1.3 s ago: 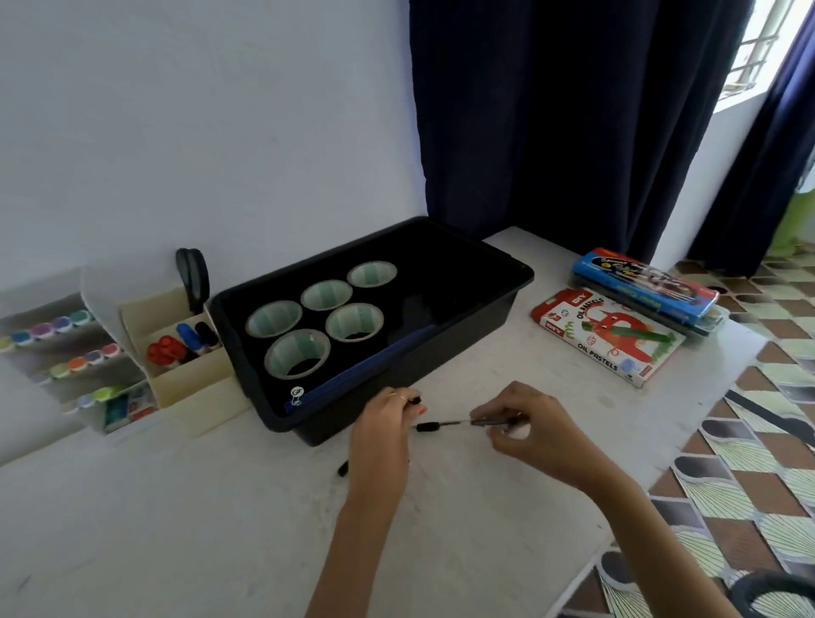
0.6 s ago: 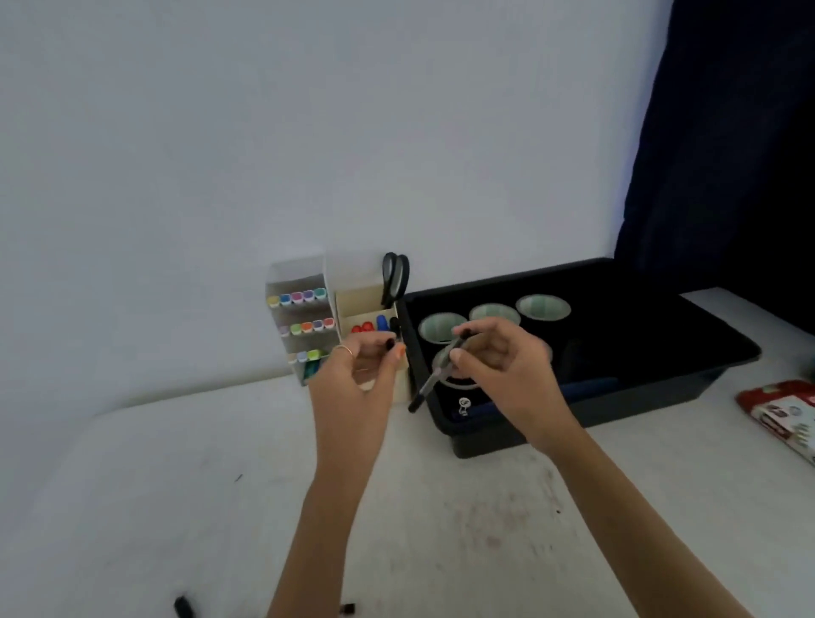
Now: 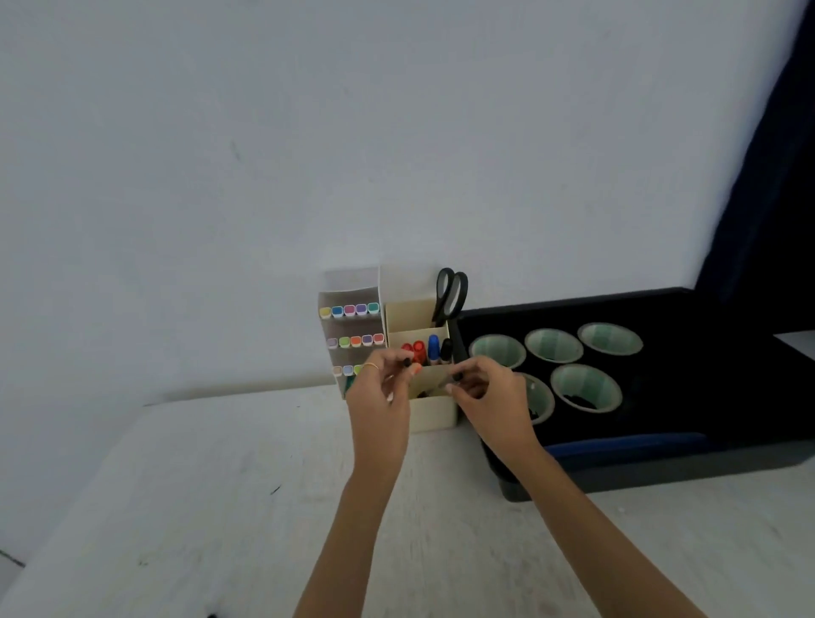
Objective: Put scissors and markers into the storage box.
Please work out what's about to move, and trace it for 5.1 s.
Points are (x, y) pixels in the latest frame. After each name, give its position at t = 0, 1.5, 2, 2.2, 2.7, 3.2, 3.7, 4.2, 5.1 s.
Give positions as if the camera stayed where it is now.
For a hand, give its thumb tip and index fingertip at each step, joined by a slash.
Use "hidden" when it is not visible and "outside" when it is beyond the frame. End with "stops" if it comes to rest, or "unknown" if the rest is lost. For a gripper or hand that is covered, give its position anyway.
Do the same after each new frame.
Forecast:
black-capped clear pen: outside outside outside outside outside (308, 480) (375, 383) (421, 383) hidden
black-capped clear pen: outside outside outside outside (339, 580) (412, 443) (438, 376) (443, 385) hidden
left hand: (414, 364)/(416, 353) (304, 523)/(311, 496) outside outside outside/(224, 612) (310, 458)/(296, 442) (377, 378)/(373, 362) (416, 391)/(417, 372) (531, 402)/(541, 376)
right hand: (448, 386)/(449, 375) (361, 515)/(342, 507) outside outside (359, 574)/(352, 554) (448, 421)/(442, 406) (433, 372)/(432, 363) (437, 392)/(428, 375) (560, 423)/(552, 403)

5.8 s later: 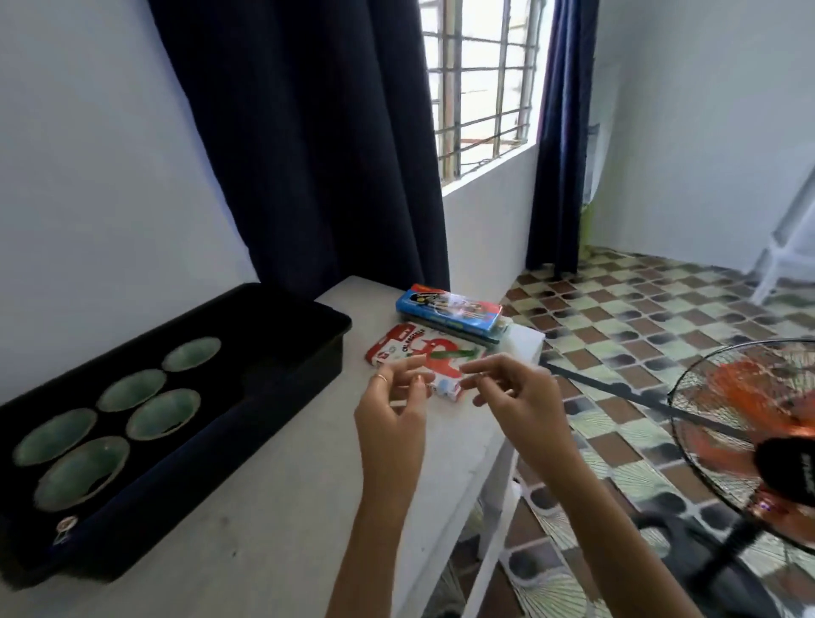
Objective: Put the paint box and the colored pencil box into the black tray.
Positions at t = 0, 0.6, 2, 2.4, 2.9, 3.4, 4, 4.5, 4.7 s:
blue and red water colour box: (450, 308) (450, 308) (417, 352) (421, 359) stops
clear plastic paint box: (465, 333) (465, 333) (465, 333) (465, 333) (459, 321) (438, 279) (317, 300) (284, 338) (279, 345)
left hand: (419, 373)/(422, 356) (477, 299)/(481, 287) (403, 341)/(379, 339) (432, 309)/(412, 304) (445, 306)/(412, 305) (422, 263)/(394, 259) (293, 296)/(298, 297) (269, 341)/(277, 339) (276, 349)/(274, 350)
right hand: (474, 375)/(461, 367) (509, 288)/(498, 286) (436, 319)/(423, 317) (445, 298)/(438, 289) (451, 294)/(448, 305) (429, 253)/(426, 267) (306, 281)/(309, 277) (284, 326)/(283, 333) (291, 336)/(285, 336)

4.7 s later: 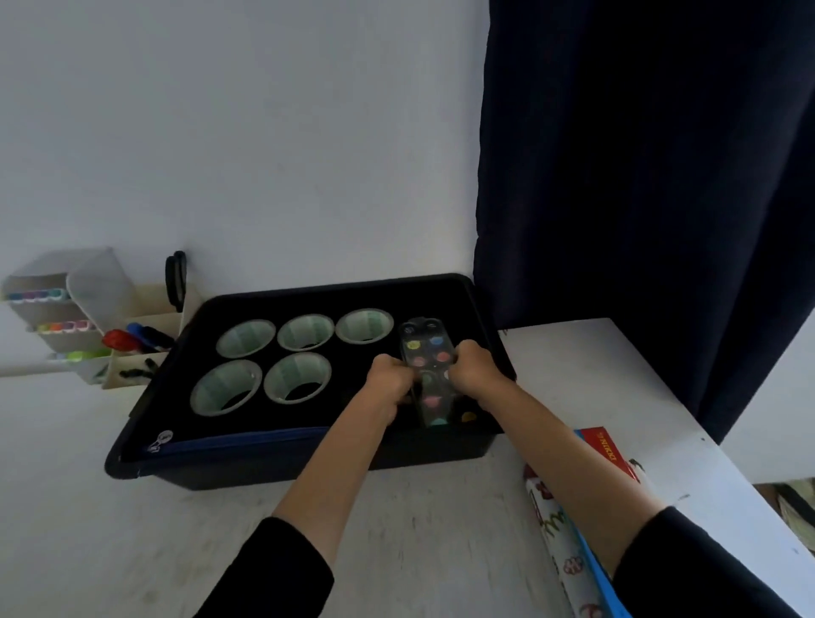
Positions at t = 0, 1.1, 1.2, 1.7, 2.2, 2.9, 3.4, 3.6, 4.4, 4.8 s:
blue and red water colour box: (596, 529) (596, 529) (596, 529) (596, 529) (617, 525) (517, 389) (435, 369) (436, 366) (436, 342) (436, 344)
clear plastic paint box: (433, 372) (442, 366) (456, 365) (456, 365) (456, 365) (456, 365) hidden hidden hidden hidden
left hand: (424, 376)/(425, 374) (431, 356)/(425, 336) (444, 350)/(441, 327) (585, 461)/(585, 438) (608, 525)/(572, 481) (488, 392)/(493, 371) (412, 365)/(425, 356) (421, 368)/(428, 357) (428, 368)/(423, 337) (457, 351)/(461, 321)
right hand: (451, 370)/(449, 363) (458, 356)/(446, 344) (486, 342)/(468, 324) (624, 445)/(597, 431) (659, 502)/(641, 492) (557, 368)/(547, 352) (451, 363)/(450, 345) (441, 379)/(452, 351) (438, 379)/(449, 345) (492, 342)/(474, 324)

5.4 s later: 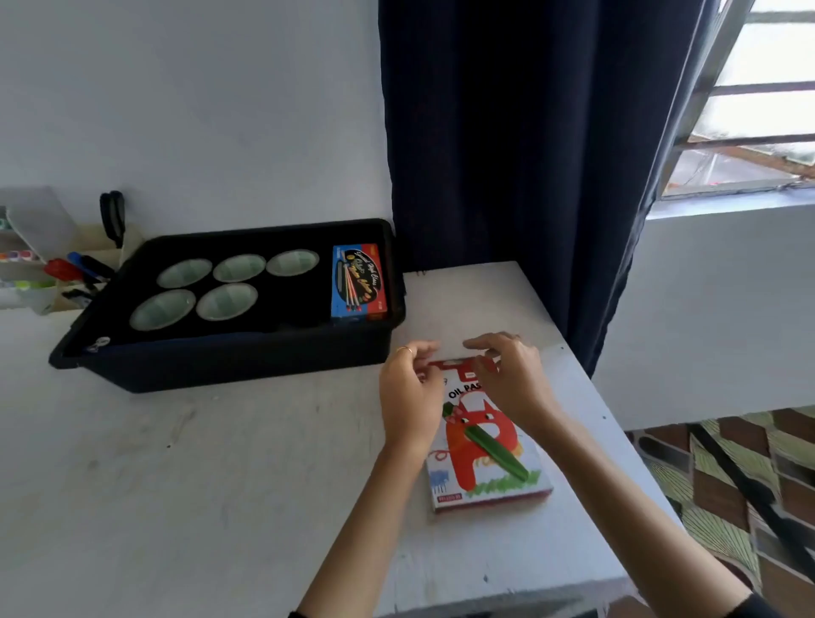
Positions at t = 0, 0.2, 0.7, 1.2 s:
oil pastels box: (481, 431) (473, 427) (472, 395) (410, 318)
left hand: (431, 360)/(436, 343) (431, 396)/(407, 371) (441, 393)/(427, 385) (357, 309)/(352, 294)
right hand: (482, 355)/(465, 340) (494, 391)/(496, 359) (521, 378)/(523, 376) (456, 297)/(458, 292)

